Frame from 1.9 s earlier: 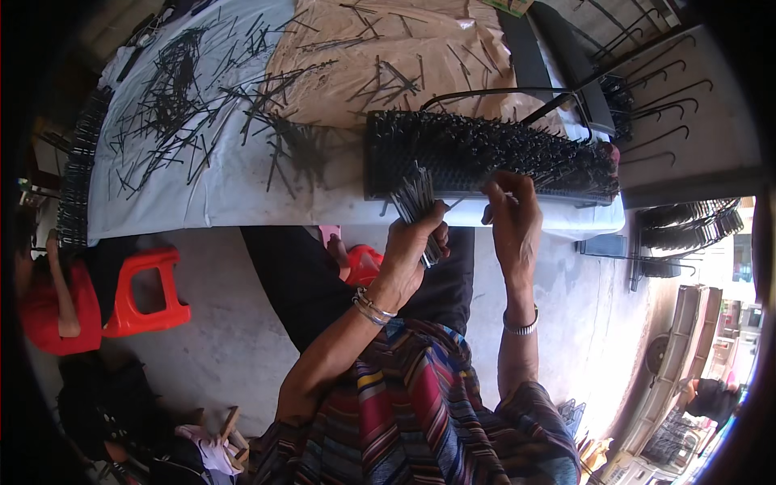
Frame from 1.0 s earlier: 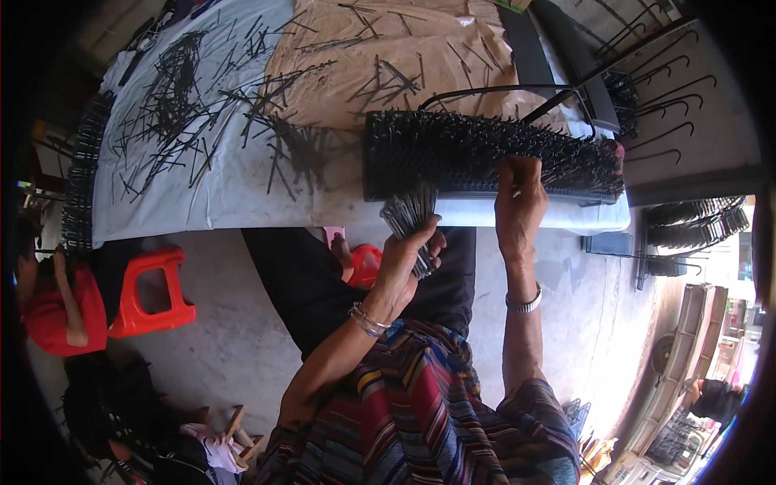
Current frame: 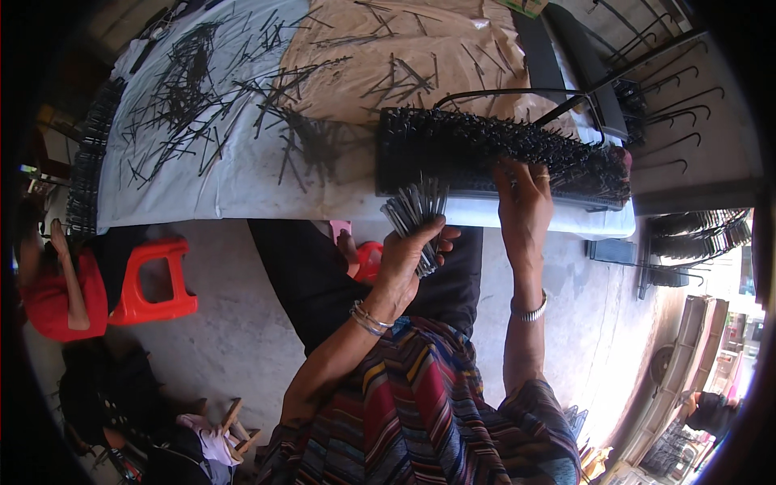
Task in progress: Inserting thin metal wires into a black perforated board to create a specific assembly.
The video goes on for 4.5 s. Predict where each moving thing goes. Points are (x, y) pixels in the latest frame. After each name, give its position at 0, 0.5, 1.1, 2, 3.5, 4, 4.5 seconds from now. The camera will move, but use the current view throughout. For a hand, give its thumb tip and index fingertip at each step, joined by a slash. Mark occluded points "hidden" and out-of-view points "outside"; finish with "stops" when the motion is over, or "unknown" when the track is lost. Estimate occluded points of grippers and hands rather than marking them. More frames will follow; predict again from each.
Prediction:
right hand: (503, 170)/(504, 162) (459, 200)/(456, 193) (497, 136)/(502, 135) (459, 192)/(455, 188) (462, 197)/(458, 196) (511, 174)/(512, 170) (510, 163)/(512, 160)

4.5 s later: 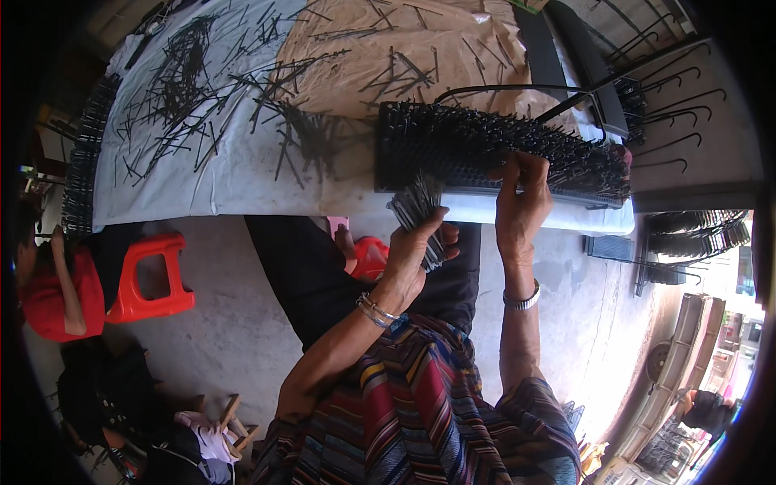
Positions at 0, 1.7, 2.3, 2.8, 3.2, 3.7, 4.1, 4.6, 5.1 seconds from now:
left hand: (441, 213)/(445, 217) (444, 220)/(450, 224) (442, 215)/(448, 216) (444, 219)/(452, 225) stops
right hand: (512, 161)/(515, 158) (459, 200)/(456, 196) (528, 176)/(529, 173) (521, 163)/(522, 163) (520, 159)/(520, 157) (519, 144)/(517, 144) (514, 139)/(511, 137) (515, 146)/(513, 144) (507, 156)/(505, 153)

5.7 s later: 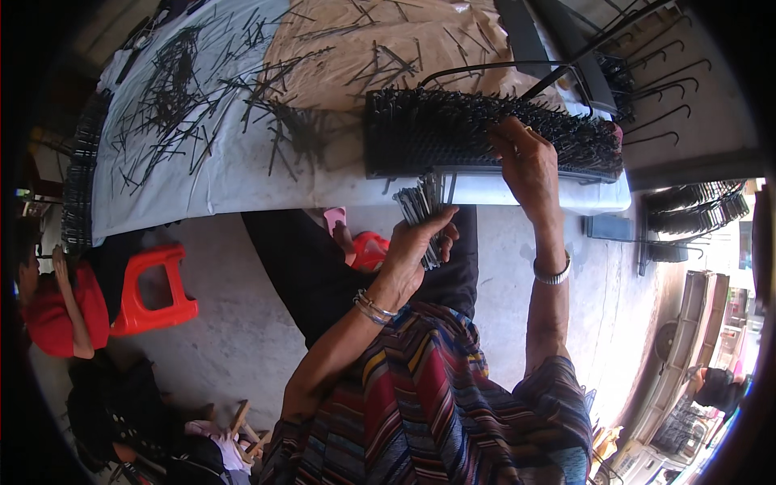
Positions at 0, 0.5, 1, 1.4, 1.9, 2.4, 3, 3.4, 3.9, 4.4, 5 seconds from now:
bundle of thin metal wires: (422, 211) (422, 211) (424, 214) (421, 212) (422, 211) (409, 196) (411, 197) (409, 196) (403, 195) (405, 195) (412, 198)
left hand: (448, 210)/(455, 215) (444, 207)/(452, 213) (450, 211)/(456, 214) (443, 209)/(449, 212) (448, 210)/(454, 216) (430, 188)/(437, 192) (430, 194)/(435, 198) (432, 195)/(437, 198) (422, 188)/(427, 193) (425, 190)/(430, 194) (433, 195)/(438, 198)
right hand: (499, 135)/(496, 133) (485, 139)/(482, 129) (468, 187)/(467, 185) (518, 153)/(521, 149) (490, 151)/(489, 146) (495, 138)/(499, 134) (462, 109)/(464, 102) (448, 166)/(442, 162) (478, 110)/(482, 109) (463, 111)/(463, 107) (448, 169)/(445, 173)

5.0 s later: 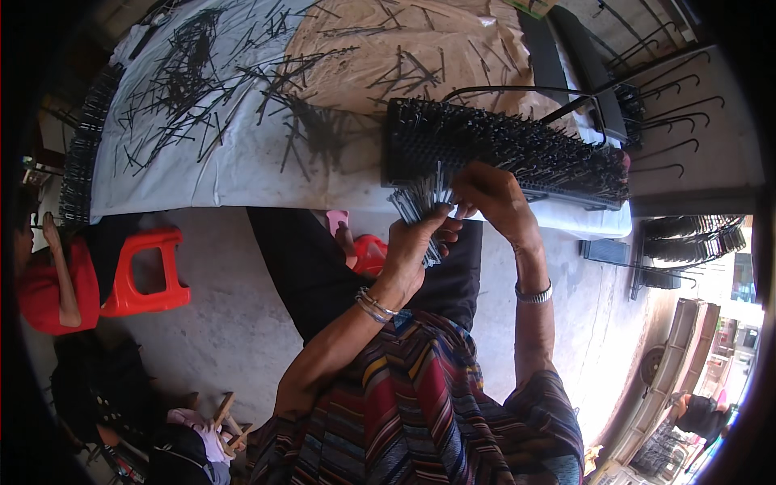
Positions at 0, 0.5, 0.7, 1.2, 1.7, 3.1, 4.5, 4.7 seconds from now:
left hand: (444, 209)/(447, 212) (437, 203)/(442, 205) (436, 204)/(440, 206) (438, 207)/(444, 209) (439, 206)/(447, 209) (437, 207)/(449, 212) (451, 218)/(459, 226) (453, 217)/(460, 228)
right hand: (462, 185)/(458, 189) (510, 150)/(509, 147) (508, 147)/(508, 145) (497, 143)/(495, 137) (490, 148)/(488, 137) (516, 163)/(515, 155) (510, 151)/(507, 144) (509, 145)/(504, 139)

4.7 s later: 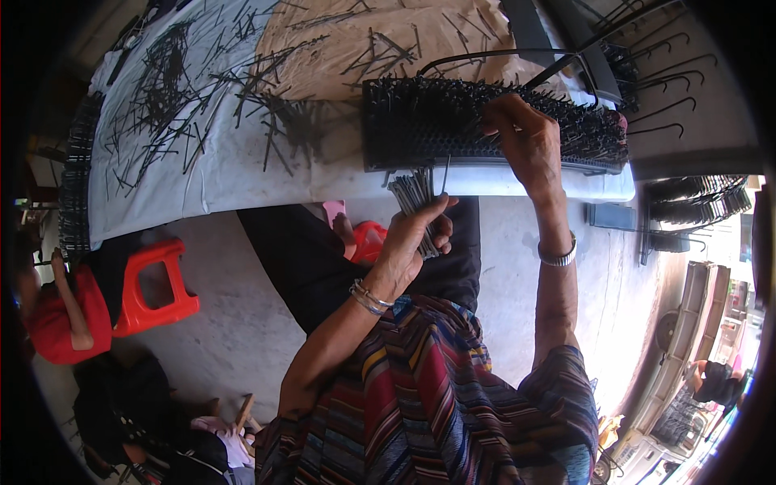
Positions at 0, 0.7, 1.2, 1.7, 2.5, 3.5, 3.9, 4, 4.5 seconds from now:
bundle of thin metal wires: (416, 202) (414, 203) (414, 205) (413, 204) (430, 211) (410, 197) stops
left hand: (443, 196)/(453, 206) (441, 195)/(451, 205) (441, 197)/(452, 207) (440, 197)/(450, 207) (453, 206)/(462, 212) (432, 190)/(443, 195) (430, 197)/(438, 200) (430, 198)/(440, 200) (437, 197)/(446, 201)
right hand: (496, 115)/(489, 108) (488, 115)/(483, 110) (488, 108)/(484, 101) (483, 128)/(480, 120) (480, 172)/(477, 167) (499, 127)/(497, 120) (494, 123)/(494, 112) (490, 124)/(492, 112) (482, 141)/(481, 129)

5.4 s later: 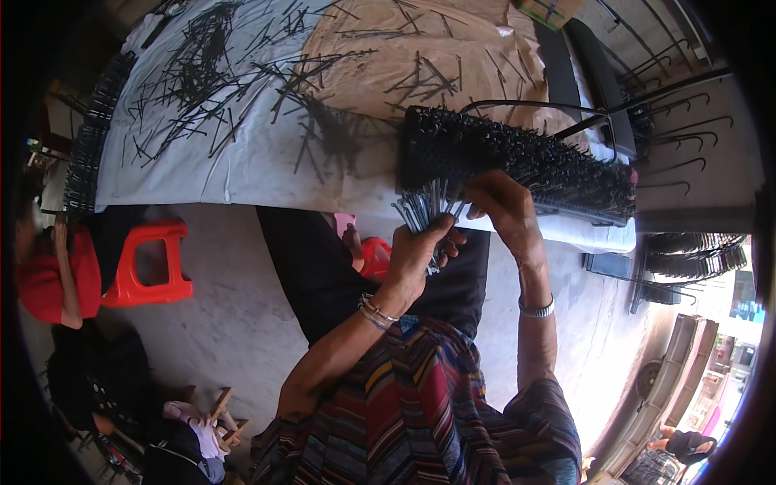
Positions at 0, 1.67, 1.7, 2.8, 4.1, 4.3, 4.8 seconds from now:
right hand: (474, 192)/(472, 191) (482, 177)/(481, 176) (488, 172)/(487, 171) (479, 143)/(483, 129) (480, 173)/(478, 166) (497, 176)/(492, 173) (501, 149)/(501, 143)

